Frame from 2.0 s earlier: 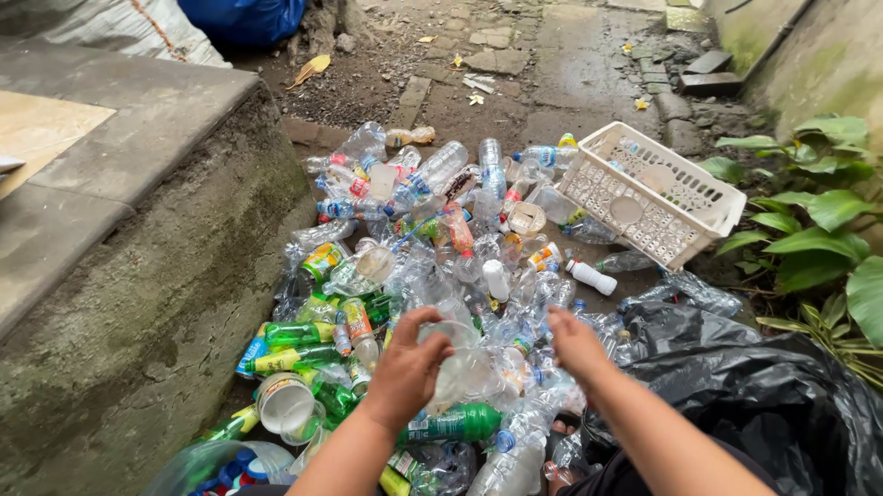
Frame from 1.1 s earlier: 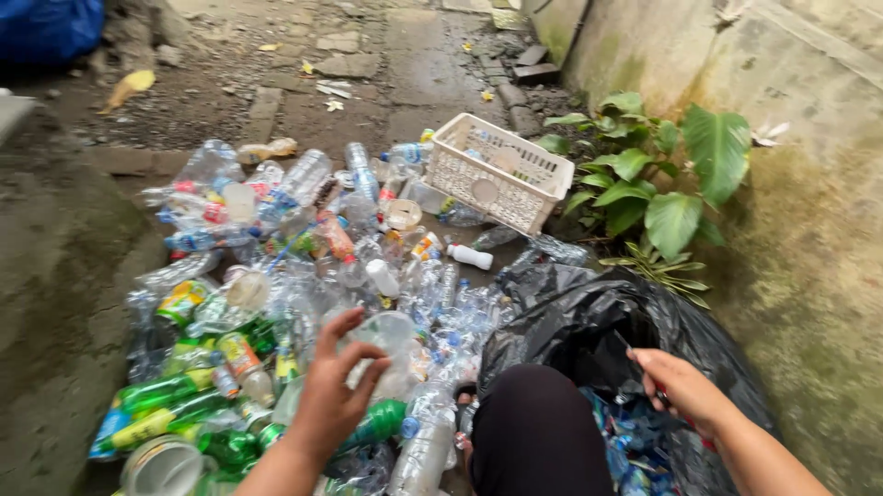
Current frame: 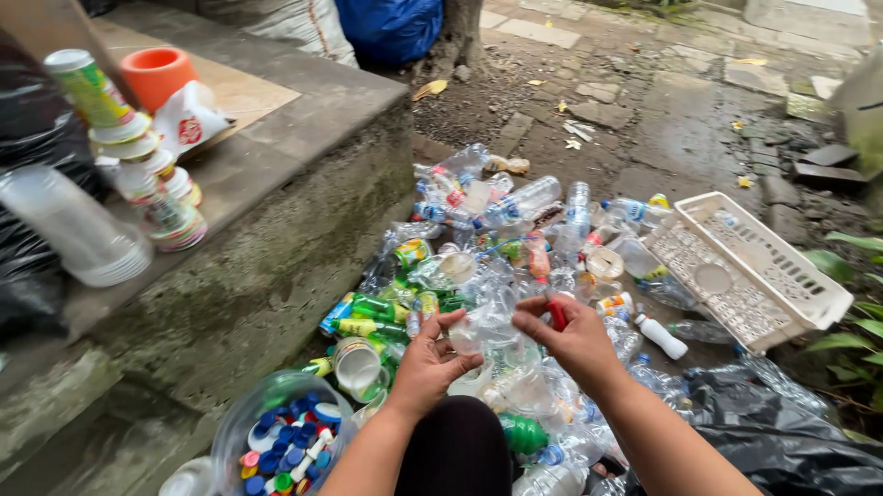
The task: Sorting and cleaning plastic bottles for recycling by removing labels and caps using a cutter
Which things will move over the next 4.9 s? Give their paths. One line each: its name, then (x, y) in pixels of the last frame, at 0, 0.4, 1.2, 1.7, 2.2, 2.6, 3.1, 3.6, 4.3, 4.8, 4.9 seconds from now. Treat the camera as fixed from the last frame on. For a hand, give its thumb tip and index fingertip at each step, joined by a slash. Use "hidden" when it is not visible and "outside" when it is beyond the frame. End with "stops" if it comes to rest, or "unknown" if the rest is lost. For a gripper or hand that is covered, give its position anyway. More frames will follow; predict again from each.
red-handled cutter: (556, 313) (502, 318) (444, 351) (542, 352) (557, 357) (567, 363) (564, 370) (586, 368) (609, 375) (619, 374) (608, 370)
short clear plastic cup: (481, 328) (449, 352) (344, 411) outside (203, 475) (204, 478) (217, 476) (206, 473) (208, 469) (197, 478) (197, 478)
left hand: (478, 364)/(466, 315) (449, 374)/(438, 343) (330, 433)/(328, 407) outside (206, 486)/(183, 461) (212, 488)/(180, 459) (227, 489)/(213, 463) (207, 486)/(190, 463) (217, 468)/(193, 457) (233, 436)/(215, 417) (286, 406)/(277, 389)
right hand: (520, 320)/(522, 315) (475, 326)/(478, 332) (418, 376)/(417, 354) (519, 363)/(519, 365) (534, 367)/(534, 369) (543, 370)/(545, 374) (542, 380)/(543, 379) (564, 376)/(561, 377) (585, 384)/(585, 386) (597, 380)/(590, 379) (587, 377)/(581, 376)

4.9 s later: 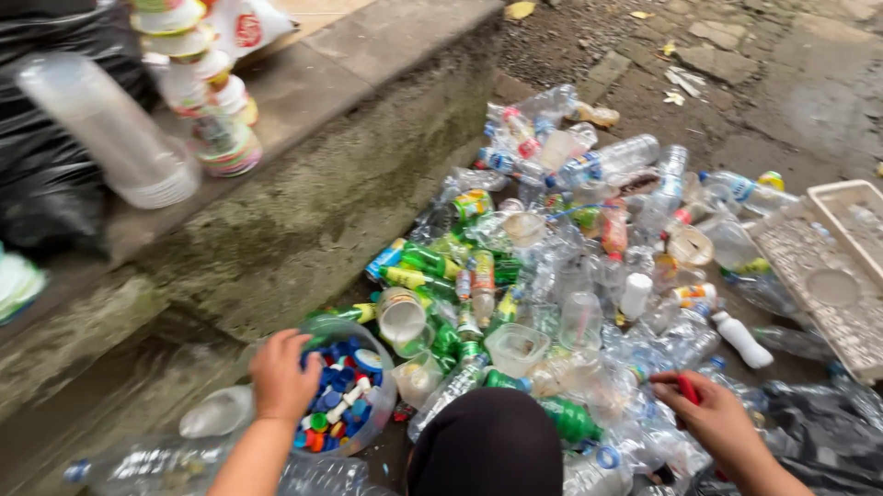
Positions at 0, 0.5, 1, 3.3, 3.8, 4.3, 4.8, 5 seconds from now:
red-handled cutter: (687, 389) (671, 383) (645, 371) (665, 346) (695, 361) (779, 358) (805, 384) (792, 391)
clear plastic cup: (411, 340) (416, 337) (481, 321) (81, 89) (78, 98) hidden hidden hidden
left hand: (315, 359)/(307, 340) (403, 328)/(401, 324) (457, 325)/(455, 322) (133, 124)/(14, 36) (140, 132)/(58, 65) (162, 145)/(144, 157) (292, 204)/(260, 162) (556, 289)/(547, 257)
right hand: (659, 391)/(649, 387) (644, 387)/(637, 387) (620, 375)/(613, 371) (640, 337)/(642, 336) (670, 350)/(659, 356) (744, 336)/(738, 337) (794, 330)/(783, 334) (776, 339)/(772, 338)

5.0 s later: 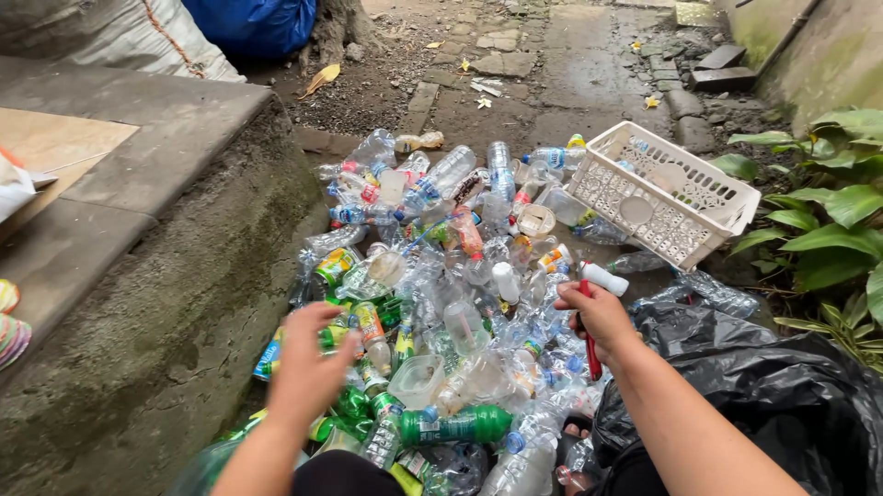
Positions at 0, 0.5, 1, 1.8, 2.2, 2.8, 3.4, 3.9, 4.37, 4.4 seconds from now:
red-handled cutter: (588, 324) (547, 335) (472, 311) (522, 327) (467, 350) (527, 304) (580, 304) (559, 307) (491, 349) (488, 351)
tall clear drink cup: (465, 328) (465, 328) (453, 307) (476, 287) (430, 286) (437, 294) (445, 336) (440, 322) (437, 373) (435, 374)
pink drinking straw: hidden hidden hidden (464, 296) (429, 264) (464, 275) (525, 292) hidden hidden hidden
clear round cup lid: hidden hidden hidden (445, 297) (428, 273) (443, 285) (467, 350) (462, 354) (459, 357) (455, 358)
left hand: (353, 337)/(341, 312) (421, 336)/(411, 325) (426, 345)/(407, 333) (442, 354)/(426, 353) (450, 325)/(404, 266) (461, 340)/(430, 285) (456, 373)/(437, 321) (463, 352)/(430, 326) (458, 392)/(435, 386) (455, 395)/(436, 388)
right hand: (560, 289)/(562, 289) (536, 349)/(542, 341) (460, 334)/(476, 303) (514, 274)/(510, 293) (474, 293)/(448, 317) (500, 278)/(496, 267) (557, 268)/(564, 271) (526, 310)/(533, 297) (472, 358)/(475, 353) (471, 360)/(473, 355)

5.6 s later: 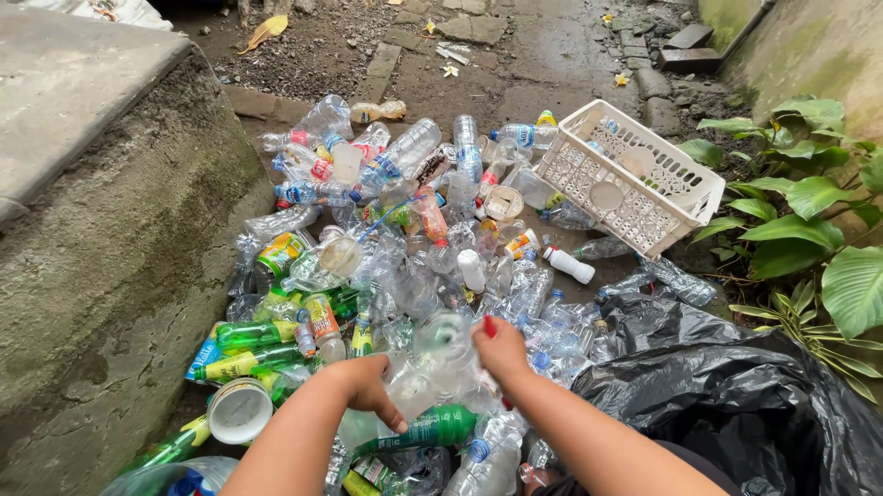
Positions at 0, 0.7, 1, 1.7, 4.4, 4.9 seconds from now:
red-handled cutter: (491, 331) (492, 316) (524, 291) (531, 297) hidden (470, 313)
tall clear drink cup: (411, 386) (425, 336) (447, 298) (442, 290) outside outside
clear round cup lid: (448, 342) (445, 458) stops
left hand: (396, 432)/(381, 381) (421, 339)/(412, 336) (413, 325)/(409, 324) (418, 323)/(391, 284) outside outside
right hand: (478, 333)/(478, 322) (463, 333)/(461, 321) (492, 298)/(494, 290) (496, 307)/(496, 289) unknown

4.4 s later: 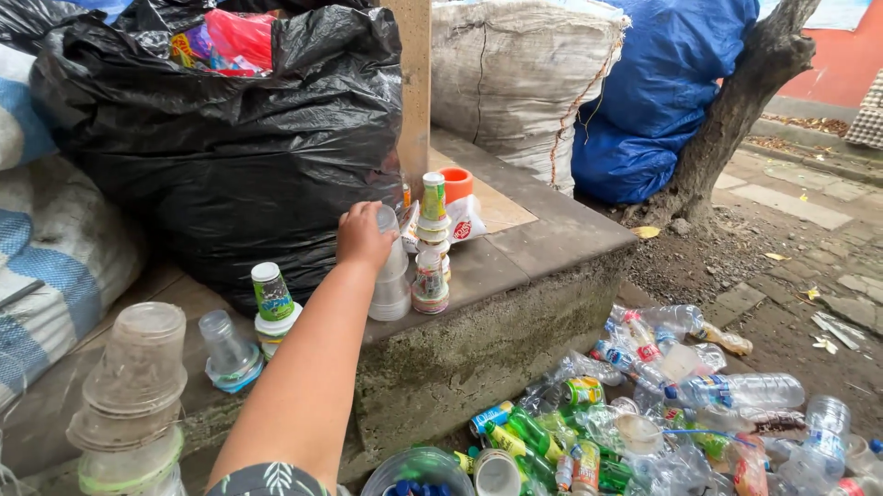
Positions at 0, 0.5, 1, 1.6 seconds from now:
tall clear drink cup: (384, 241) (379, 265) hidden hidden
left hand: (395, 239)/(380, 208) (375, 268)/(366, 236) (498, 393)/(505, 356) outside

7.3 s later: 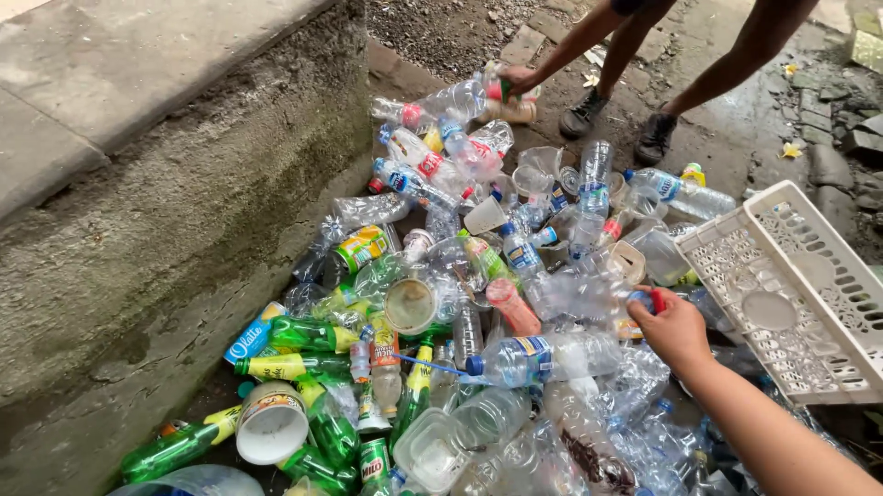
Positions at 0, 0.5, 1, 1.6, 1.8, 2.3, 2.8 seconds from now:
red-handled cutter: (657, 300) (607, 280) (635, 361) (520, 396) (570, 468) (714, 439) outside
clear bottle with blue cap: (586, 296) (542, 284) (538, 332) (444, 392) (483, 467) (644, 414) outside
right hand: (627, 308)/(637, 299) (589, 284)/(589, 277) (605, 363)/(599, 335) (509, 409)/(509, 382) (548, 481)/(540, 449) (696, 443)/(706, 427) outside

